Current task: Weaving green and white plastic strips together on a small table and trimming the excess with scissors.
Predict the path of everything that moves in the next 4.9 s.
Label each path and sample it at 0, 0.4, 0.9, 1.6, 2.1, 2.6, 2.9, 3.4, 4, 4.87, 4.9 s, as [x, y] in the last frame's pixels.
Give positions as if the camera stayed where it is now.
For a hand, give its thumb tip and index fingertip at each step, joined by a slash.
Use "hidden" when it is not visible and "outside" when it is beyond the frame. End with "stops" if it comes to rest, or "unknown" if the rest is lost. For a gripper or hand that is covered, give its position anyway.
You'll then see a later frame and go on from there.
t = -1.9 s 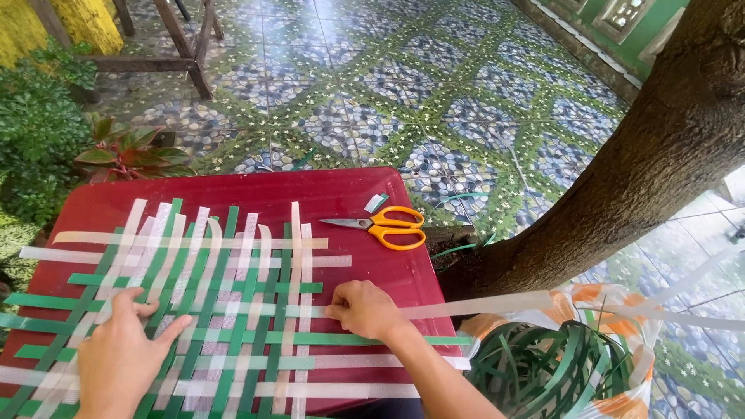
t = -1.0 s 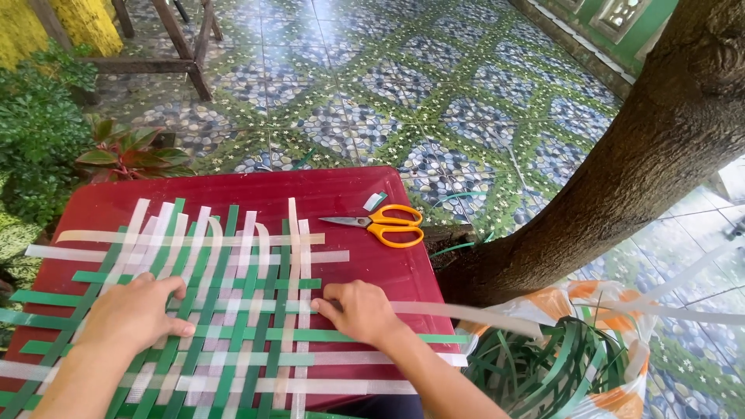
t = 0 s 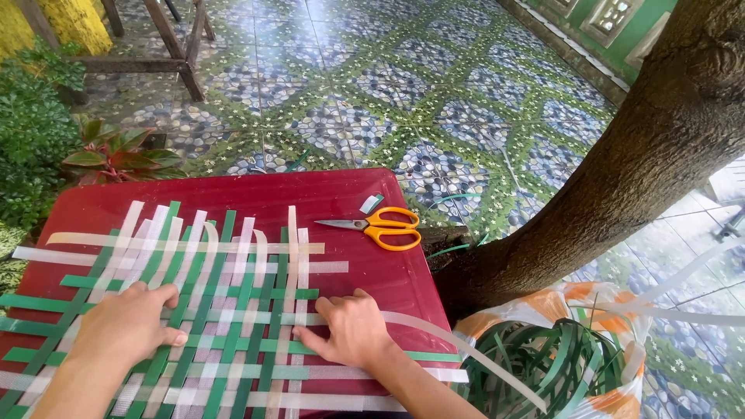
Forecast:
green and white woven mat: [189, 331] [182, 325] [141, 314] [156, 306] stops
orange-handled scissors: [374, 227] [374, 227] [374, 227] [374, 227] [378, 225] [421, 240] [467, 332] [452, 336] [436, 312] stops
long white plastic strip: [307, 319] [308, 306] [282, 289] [278, 286] [283, 287] stops
left hand: [184, 339]/[170, 314] [182, 334]/[162, 312] [134, 327]/[105, 309] [404, 314]/[403, 278] [398, 307]/[401, 276] [397, 304]/[402, 278] [388, 291]/[396, 280] [393, 285]/[396, 275] stops
right hand: [295, 327]/[332, 327] [306, 340]/[320, 311] [382, 298]/[395, 261] [432, 268]/[442, 247] [395, 233]/[391, 208] [415, 245]/[422, 248] [479, 346]/[453, 328] [445, 345]/[436, 365] [421, 310]/[426, 344] [424, 356]/[415, 329] [424, 349]/[418, 336]

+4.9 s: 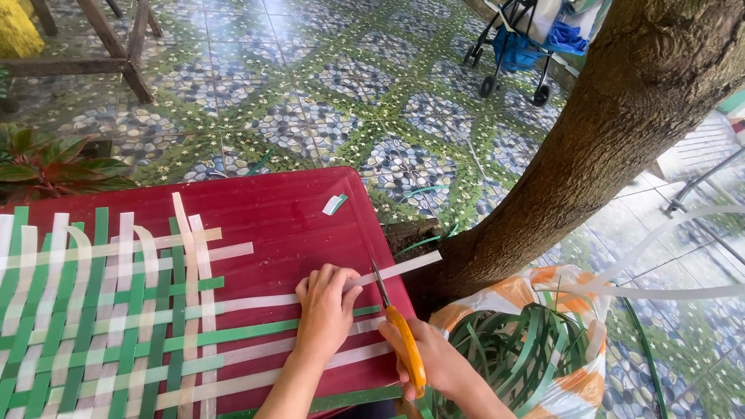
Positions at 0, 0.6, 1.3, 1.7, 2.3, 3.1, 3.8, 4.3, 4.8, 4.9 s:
green and white woven mat: [84, 340] [84, 340] [84, 340] [84, 340] [84, 340] [86, 342] [57, 321] [48, 343] stops
orange-handled scissors: [393, 318] [391, 306] [394, 318] [389, 308] [468, 272] [472, 296] [377, 281] [341, 259] stops
long white plastic strip: [235, 305] [236, 307] [235, 307] [235, 308] [235, 307] [212, 297] stops
left hand: [357, 289]/[357, 283] [356, 282]/[359, 272] [356, 288]/[361, 277] [357, 286]/[361, 275] [353, 293]/[363, 275] [118, 414]/[104, 364] outside/[102, 355] outside/[111, 376] outside/[61, 362] outside/[63, 362]
right hand: [386, 355]/[381, 341] [375, 312]/[390, 328] [392, 344]/[374, 324] [380, 326]/[371, 312] [457, 278]/[456, 297] [460, 308]/[460, 313] [380, 300]/[398, 297] [375, 248]/[370, 238] [218, 387]/[236, 371] [212, 389]/[230, 373]

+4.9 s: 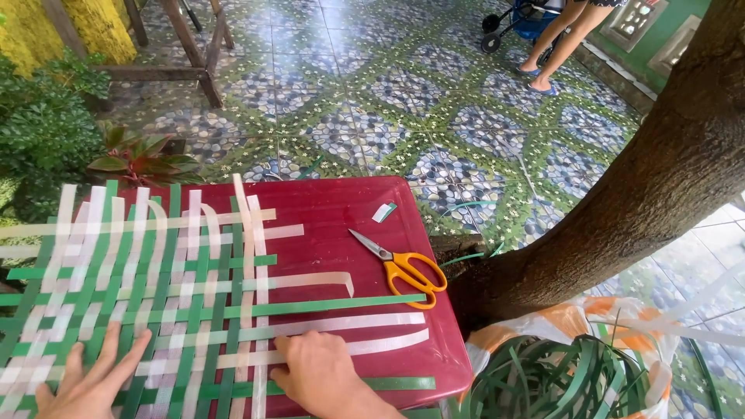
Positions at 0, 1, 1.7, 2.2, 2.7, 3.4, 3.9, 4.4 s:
green and white woven mat: [140, 312] [140, 312] [135, 313] [125, 301] [131, 288] [134, 265] [137, 266] [142, 263]
long white plastic strip: [282, 280] [282, 280] [282, 280] [282, 280] [282, 280] [268, 301] [273, 302] [269, 279]
left hand: outside/[149, 329] outside/[157, 331] outside/[152, 329] [157, 417]/[159, 332] [194, 410]/[170, 320] [160, 389]/[172, 296] [160, 390]/[172, 295] [156, 380]/[175, 289]
right hand: [272, 370]/[288, 359] [257, 375]/[262, 350] unknown

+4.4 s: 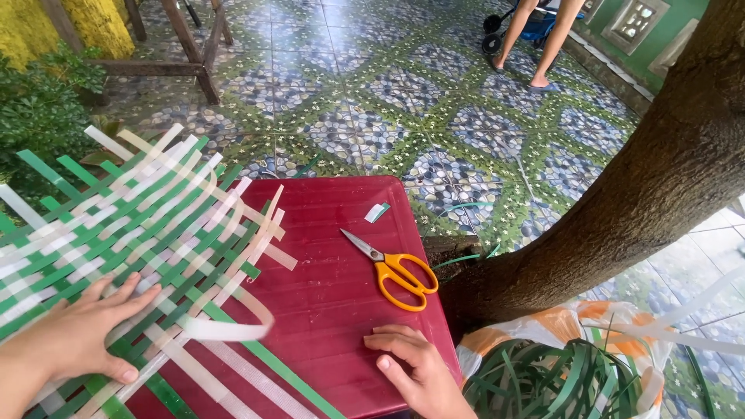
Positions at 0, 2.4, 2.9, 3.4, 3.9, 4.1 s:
green and white woven mat: [126, 261] [121, 295] [134, 297] stops
left hand: [137, 380]/[159, 287] [212, 355]/[165, 308] [211, 356]/[164, 309] [215, 361]/[164, 313] stops

